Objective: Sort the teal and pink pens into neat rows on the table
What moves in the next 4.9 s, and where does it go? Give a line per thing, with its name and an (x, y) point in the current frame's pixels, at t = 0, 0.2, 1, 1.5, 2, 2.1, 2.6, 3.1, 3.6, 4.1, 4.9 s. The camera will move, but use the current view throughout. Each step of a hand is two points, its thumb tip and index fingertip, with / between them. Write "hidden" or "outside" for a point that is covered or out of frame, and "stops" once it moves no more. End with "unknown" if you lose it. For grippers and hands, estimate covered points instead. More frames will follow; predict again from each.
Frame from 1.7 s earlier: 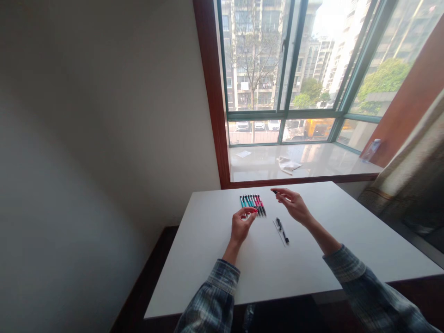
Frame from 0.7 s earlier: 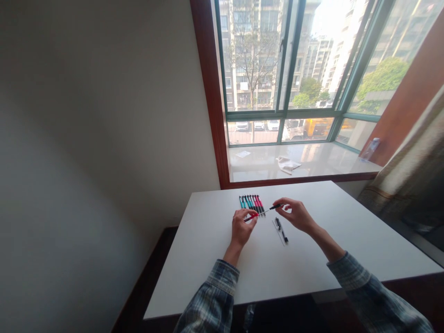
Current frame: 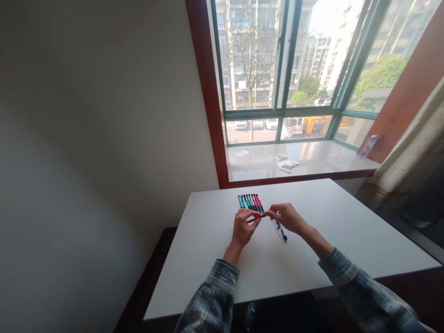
pink pen: (257, 218) (258, 219) (259, 219) (260, 219) (259, 219) (260, 219) (261, 218) (271, 200) (263, 203) stops
black pen grip section: (277, 223) (277, 223) (277, 223) (277, 223) (277, 223) (277, 223) (277, 223) (277, 223) (277, 223) (277, 223) (268, 217)
left hand: (261, 219)/(262, 216) (261, 219)/(262, 217) (261, 219)/(263, 218) (262, 220)/(264, 219) (262, 220)/(264, 219) (262, 220)/(264, 219) (262, 219)/(264, 217) (252, 211)/(253, 207) (252, 212)/(254, 209) (254, 214)/(257, 212) (260, 214)/(260, 210)
right hand: (266, 213)/(269, 218) (267, 216)/(268, 213) (267, 218)/(269, 219) (266, 217)/(270, 218) (266, 216)/(270, 219) (266, 218)/(270, 219) (274, 216)/(269, 216) (271, 201)/(267, 199) (267, 210)/(266, 209) (279, 213)/(274, 208) (271, 222)/(265, 206)

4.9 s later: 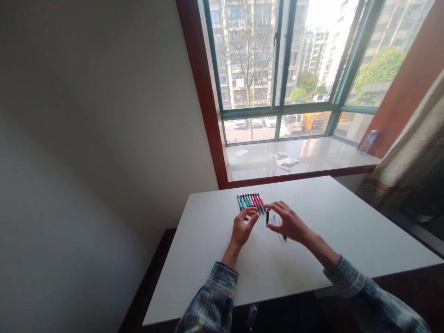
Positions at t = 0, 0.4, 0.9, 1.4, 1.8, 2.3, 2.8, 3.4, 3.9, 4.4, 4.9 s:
black pen grip section: (267, 217) (252, 219) (255, 217) (257, 216) (258, 217) (258, 217) (260, 217) (260, 215) (256, 208) (252, 212) (256, 212)
white pen barrel with black clip: (284, 237) (284, 237) (284, 237) (284, 237) (284, 237) (284, 237) (284, 237) (284, 237) (284, 237) (269, 226) (262, 228)
right hand: (270, 223)/(263, 207) (271, 214)/(271, 209) (269, 211)/(266, 212) (266, 214)/(264, 214) (266, 215)/(264, 214) (267, 213)/(268, 221) (267, 215)/(268, 222) (267, 215)/(268, 225) (286, 231)/(280, 205) (275, 236)/(271, 207) (266, 235)/(265, 209)

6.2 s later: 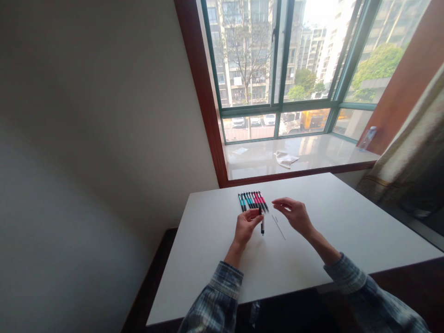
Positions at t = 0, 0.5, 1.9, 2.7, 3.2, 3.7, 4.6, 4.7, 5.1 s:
black pen grip section: (260, 209) (261, 212) (260, 210) (270, 219) (272, 220) (272, 220) (279, 210) stops
white pen barrel with black clip: (262, 226) (263, 226) (262, 223) (268, 239) (269, 239) (270, 238) (253, 216) stops
thin ink refill: (279, 228) (279, 228) (267, 211) (273, 218) (276, 217) (275, 221) (264, 212) stops
left hand: (265, 216)/(263, 211) (266, 218)/(263, 210) (264, 216)/(261, 210) (275, 227)/(271, 223) (277, 229)/(273, 224) (277, 228)/(273, 223) (258, 215)/(260, 214) stops
right hand: (275, 206)/(273, 205) (266, 215)/(263, 211) (268, 207)/(266, 209) (285, 205)/(284, 203) (281, 207)/(280, 203) (276, 221)/(271, 216) (282, 209)/(279, 206) stops

